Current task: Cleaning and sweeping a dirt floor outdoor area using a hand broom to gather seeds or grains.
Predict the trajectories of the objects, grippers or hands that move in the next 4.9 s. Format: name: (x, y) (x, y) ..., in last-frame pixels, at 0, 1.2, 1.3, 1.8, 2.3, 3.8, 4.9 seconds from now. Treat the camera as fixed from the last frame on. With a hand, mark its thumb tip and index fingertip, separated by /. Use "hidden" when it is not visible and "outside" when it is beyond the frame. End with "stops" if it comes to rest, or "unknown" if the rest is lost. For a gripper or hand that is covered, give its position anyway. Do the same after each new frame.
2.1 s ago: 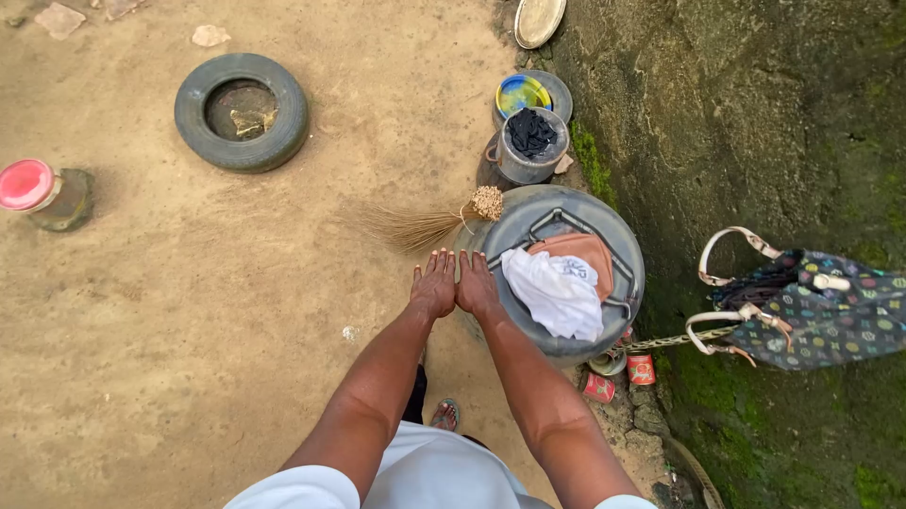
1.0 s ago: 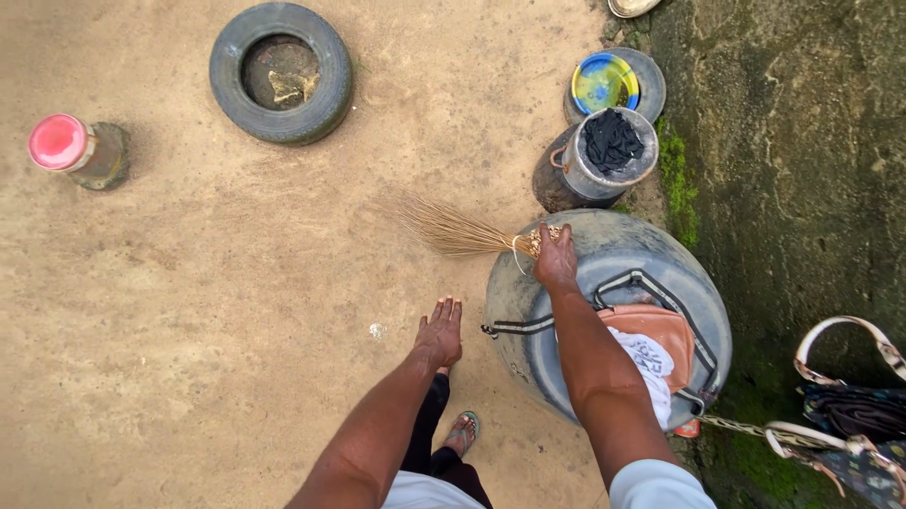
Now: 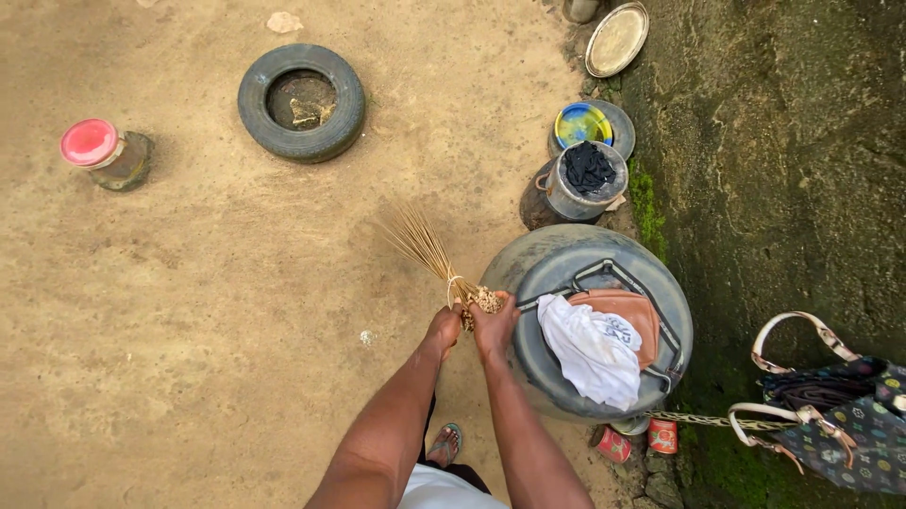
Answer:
straw hand broom: (443, 270) (442, 331) (447, 338) (444, 349) (426, 384) (402, 504) outside
left hand: (458, 299)/(453, 310) (451, 393)/(440, 372) (455, 395)/(436, 378) (463, 415)/(447, 384) (469, 460)/(448, 409) outside/(390, 464) outside/(425, 497)
right hand: (472, 305)/(499, 292) (438, 355)/(442, 349) (433, 366)/(442, 363) (443, 356)/(435, 357) (428, 384)/(417, 377) outside outside

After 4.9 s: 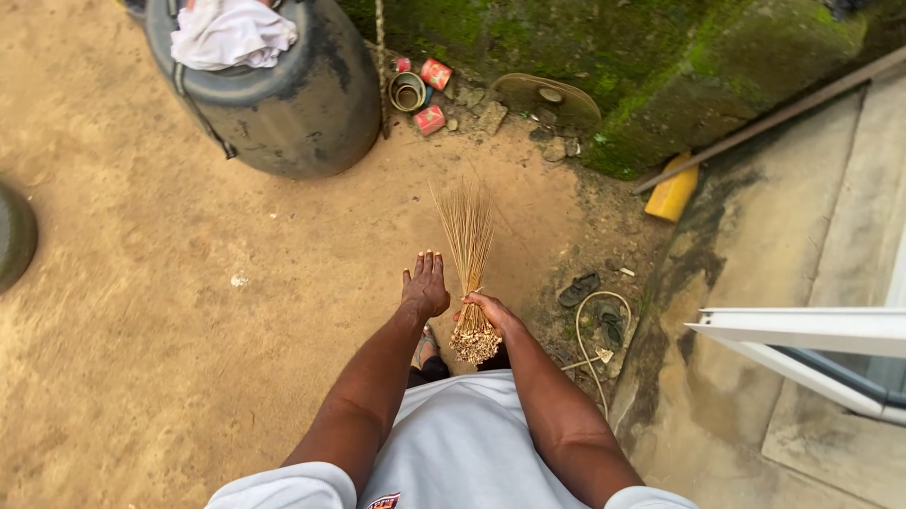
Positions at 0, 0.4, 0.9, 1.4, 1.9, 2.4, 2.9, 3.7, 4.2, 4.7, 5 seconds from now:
straw hand broom: (470, 273) (513, 274) (582, 270) (578, 287) (529, 280) (573, 272) (521, 268) (508, 288) (572, 234) (516, 279) (547, 240)
left hand: (442, 292)/(435, 252) (485, 294)/(476, 254) (525, 292)/(514, 252) (535, 286)/(527, 246) (522, 285)/(511, 245) (522, 284)/(508, 246) (506, 276)/(489, 242) (504, 280)/(484, 246) stops
right hand: (466, 297)/(458, 301) (505, 295)/(500, 301) (563, 286)/(567, 290) (561, 303)/(560, 308) (533, 308)/(540, 301) (551, 291)/(560, 293) (540, 302)/(540, 285) (532, 319)/(527, 298) (579, 272)/(585, 253) (546, 304)/(536, 289) (581, 273)/(572, 248)

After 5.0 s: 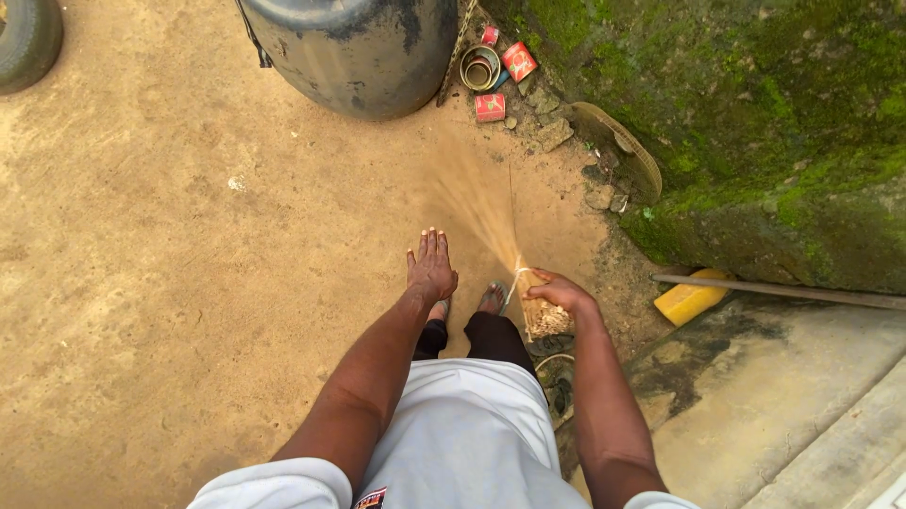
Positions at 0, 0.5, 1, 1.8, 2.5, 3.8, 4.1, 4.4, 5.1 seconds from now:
straw hand broom: (510, 253) (517, 259) (544, 239) (518, 244) (506, 253) (517, 215) (546, 192) (487, 248) (520, 218)
left hand: (454, 271)/(440, 231) (468, 270)/(447, 232) (485, 267)/(461, 233) (497, 267)/(463, 240) (499, 264)/(461, 241) (486, 262)/(448, 244) (480, 260)/(442, 242) stops
right hand: (524, 300)/(532, 270) (523, 286)/(524, 278) (567, 281)/(563, 250) (557, 274)/(542, 246) (541, 273)/(531, 257) (553, 240)/(549, 221) (553, 219)/(552, 223) (516, 267)/(511, 260) (538, 238)/(536, 245)

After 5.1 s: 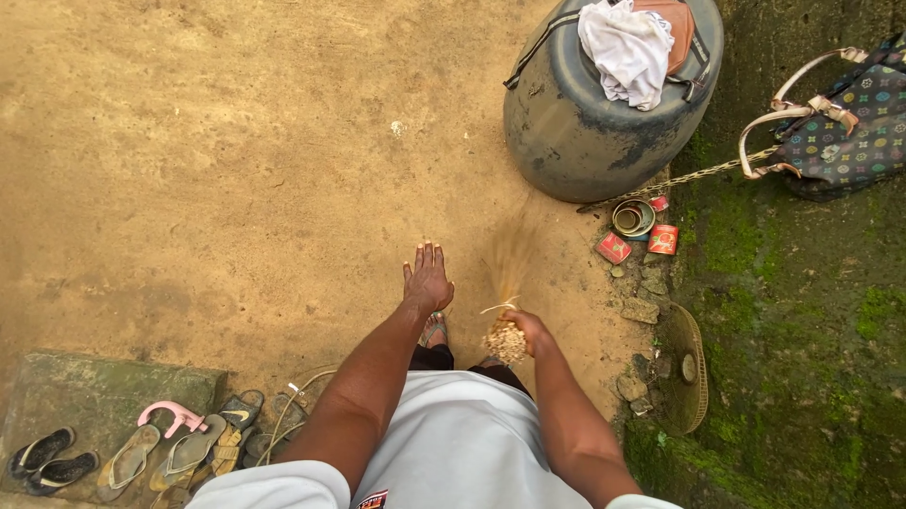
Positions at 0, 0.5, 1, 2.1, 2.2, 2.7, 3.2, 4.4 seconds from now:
straw hand broom: (507, 290) (462, 250) (486, 270) (467, 251) (473, 242) (490, 250) (480, 227) (503, 228)
left hand: (451, 283)/(436, 246) (453, 269)/(431, 235) (458, 263)/(431, 232) (466, 254)/(436, 226) (466, 254)/(436, 226) (460, 247)/(434, 219) (449, 243)/(427, 213) (440, 234)/(418, 203)
right hand: (505, 316)/(499, 319) (476, 295)/(483, 264) (483, 297)/(477, 295) (489, 288)/(489, 264) (499, 281)/(495, 254) (492, 277)/(490, 277) (491, 271)/(496, 243) (494, 263)/(498, 253)

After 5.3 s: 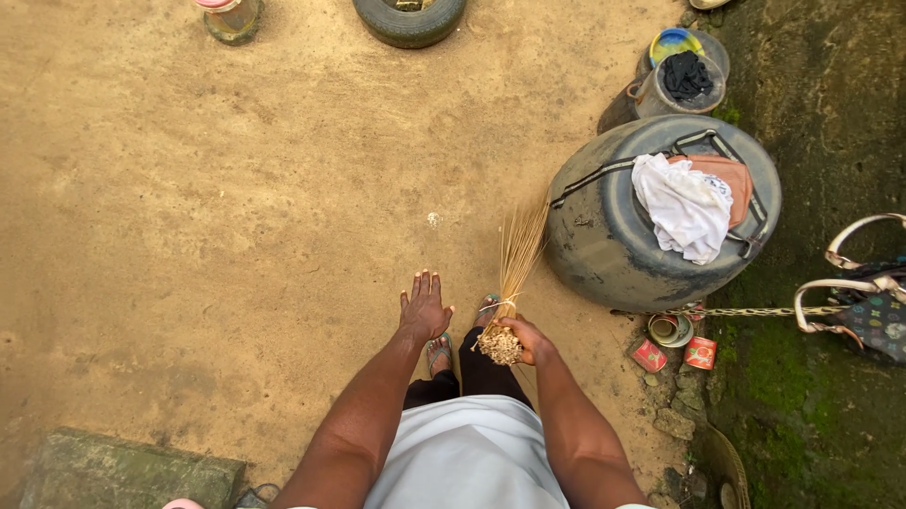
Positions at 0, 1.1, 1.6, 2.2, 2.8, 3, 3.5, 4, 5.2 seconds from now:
straw hand broom: (511, 284) (474, 298) (507, 262) (459, 312) (487, 280) (454, 309) (523, 247) (449, 294) (481, 236)
left hand: (452, 307)/(434, 273) (460, 298)/(441, 265) (463, 292)/(441, 259) (468, 285)/(448, 251) (467, 276)/(447, 243) (467, 271)/(447, 237) (468, 261)/(450, 228) (457, 252)/(439, 218) (460, 243)/(445, 207)
right hand: (499, 321)/(497, 316) (480, 334)/(472, 328) (510, 312)/(523, 288) (470, 336)/(475, 311) (480, 305)/(476, 311) (457, 324)/(463, 311) (513, 281)/(526, 273) (461, 318)/(464, 302) (488, 277)/(496, 264)

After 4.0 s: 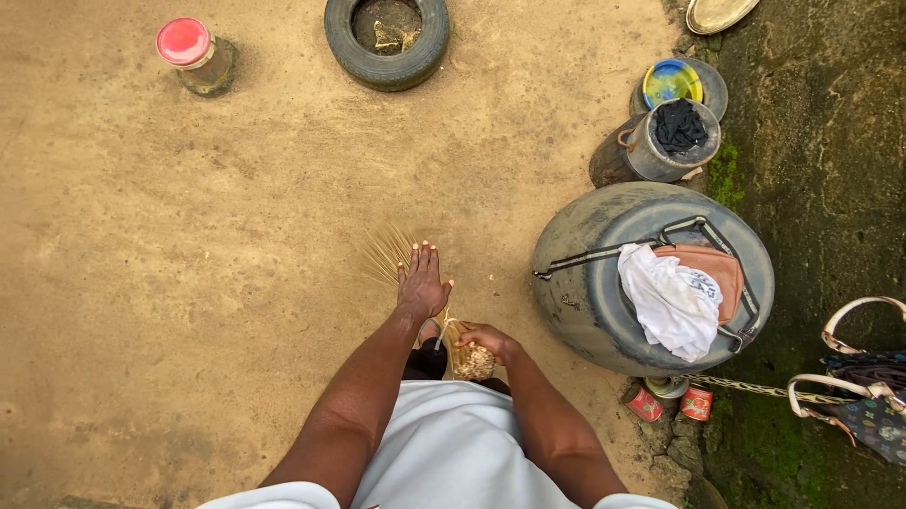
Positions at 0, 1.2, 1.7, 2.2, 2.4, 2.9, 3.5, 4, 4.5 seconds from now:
straw hand broom: (446, 320) (476, 261) (459, 302) (501, 251) (529, 263) (455, 293) (511, 268) (483, 251) (485, 276)
left hand: (452, 281)/(431, 245) (454, 273)/(437, 235) (452, 271)/(436, 234) (452, 269)/(435, 232) (452, 269)/(435, 232) (457, 263)/(441, 227) (463, 260)/(446, 225) stops
right hand: (458, 346)/(462, 325) (484, 306)/(493, 288) (459, 323)/(456, 323) (501, 294)/(509, 277) (514, 288)/(516, 284) (464, 321)/(467, 298) (497, 292)/(499, 290) (501, 295)/(504, 272) (485, 301)/(483, 295)

